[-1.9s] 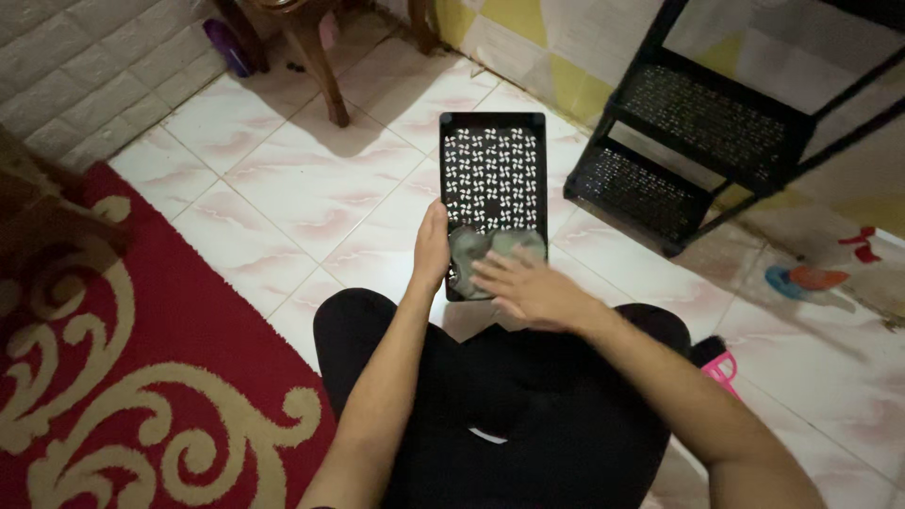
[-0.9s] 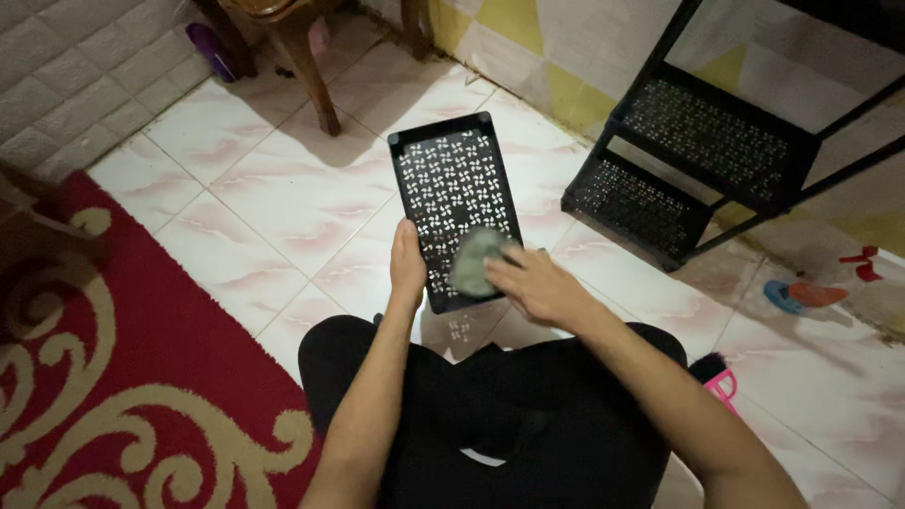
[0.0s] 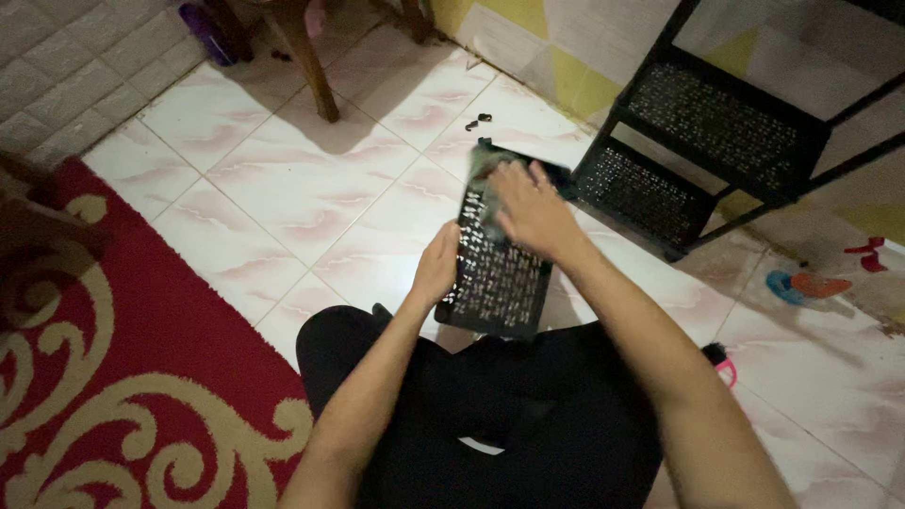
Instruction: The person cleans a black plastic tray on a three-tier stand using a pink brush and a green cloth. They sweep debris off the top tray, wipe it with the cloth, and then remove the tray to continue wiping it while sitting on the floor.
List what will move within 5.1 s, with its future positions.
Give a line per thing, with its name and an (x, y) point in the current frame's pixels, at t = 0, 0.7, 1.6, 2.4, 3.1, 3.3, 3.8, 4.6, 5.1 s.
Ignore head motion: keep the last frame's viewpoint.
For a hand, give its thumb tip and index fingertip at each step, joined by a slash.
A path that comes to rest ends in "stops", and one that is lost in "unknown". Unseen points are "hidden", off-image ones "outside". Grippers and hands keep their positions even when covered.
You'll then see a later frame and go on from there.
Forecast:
black perforated plastic tray: (502, 242) (484, 255) (502, 235) (494, 239) (467, 205) (450, 193) (416, 180) (373, 148) (415, 157)
green cloth: (492, 188) (505, 206) (513, 155) (508, 168) (515, 186) (509, 244) (493, 230) (538, 248) (494, 232)
left hand: (453, 225)/(456, 219) (450, 224)/(456, 223) (469, 243)/(458, 230) (454, 235)/(453, 229) (425, 220)/(430, 220) (416, 213)/(420, 207) (389, 209)/(396, 203) (366, 203)/(353, 195) (412, 218)/(388, 210)
right hand: (495, 219)/(491, 179) (496, 224)/(496, 200) (534, 207)/(537, 163) (545, 180)/(525, 148) (514, 195)/(534, 169) (518, 244)/(514, 237) (494, 238)/(500, 218) (545, 254)/(534, 239) (500, 222)/(509, 209)

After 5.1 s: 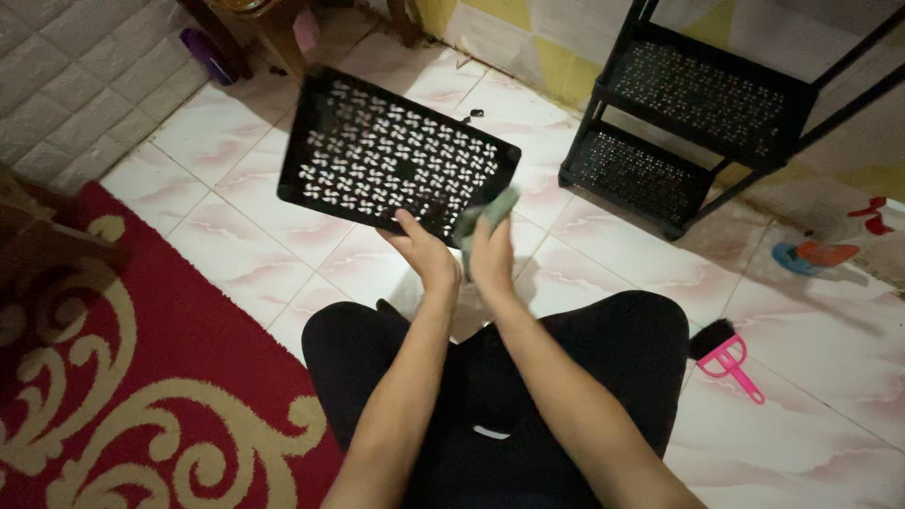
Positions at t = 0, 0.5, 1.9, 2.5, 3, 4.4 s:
black perforated plastic tray: (399, 157) (412, 178) (476, 163) (412, 187) (463, 229) (465, 236)
green cloth: (485, 225) (492, 232) (473, 260) (456, 273) (465, 129) (477, 138)
left hand: (400, 217)/(378, 212) (410, 225)/(392, 220) (404, 228)/(415, 222) (386, 201)/(390, 192) (405, 214)/(415, 197) (419, 218)/(431, 203)
right hand: (489, 214)/(498, 200) (494, 222)/(512, 208) (471, 256)/(475, 244) (464, 303)/(442, 276) (462, 167)/(452, 121) (482, 162)/(472, 127)

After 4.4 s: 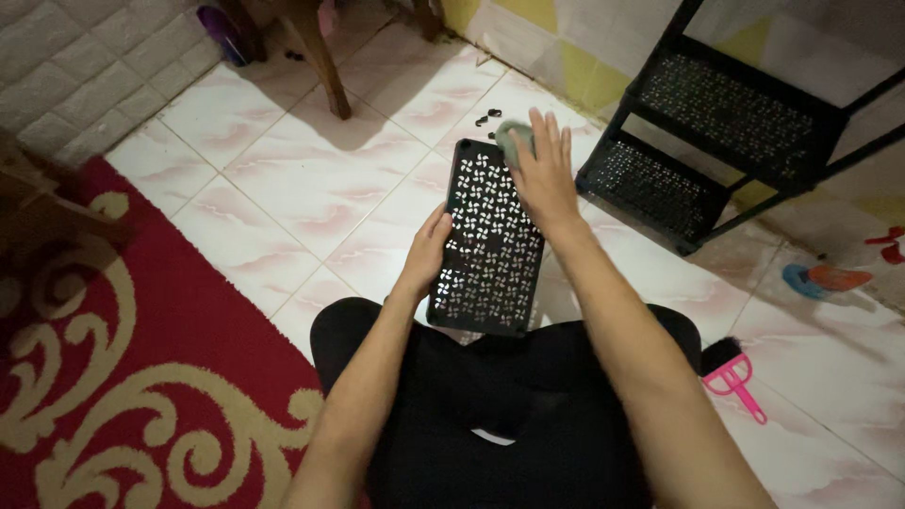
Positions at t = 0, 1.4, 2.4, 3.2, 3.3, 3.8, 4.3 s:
black perforated plastic tray: (491, 238) (473, 225) (475, 224) (464, 219) (461, 206) (480, 225) (474, 222)
green cloth: (515, 143) (496, 141) (476, 187) (464, 234) (483, 272) (511, 131) (534, 240)
left hand: (448, 216)/(459, 202) (427, 213)/(434, 200) (425, 212)/(430, 202) (421, 209)/(427, 197) (418, 207)/(422, 195) (432, 213)/(437, 201) (422, 211)/(431, 201)
right hand: (517, 167)/(512, 131) (496, 175)/(506, 135) (489, 225)/(474, 209) (467, 258)/(458, 247) (487, 264)/(481, 252) (514, 168)/(507, 121) (542, 238)/(531, 220)

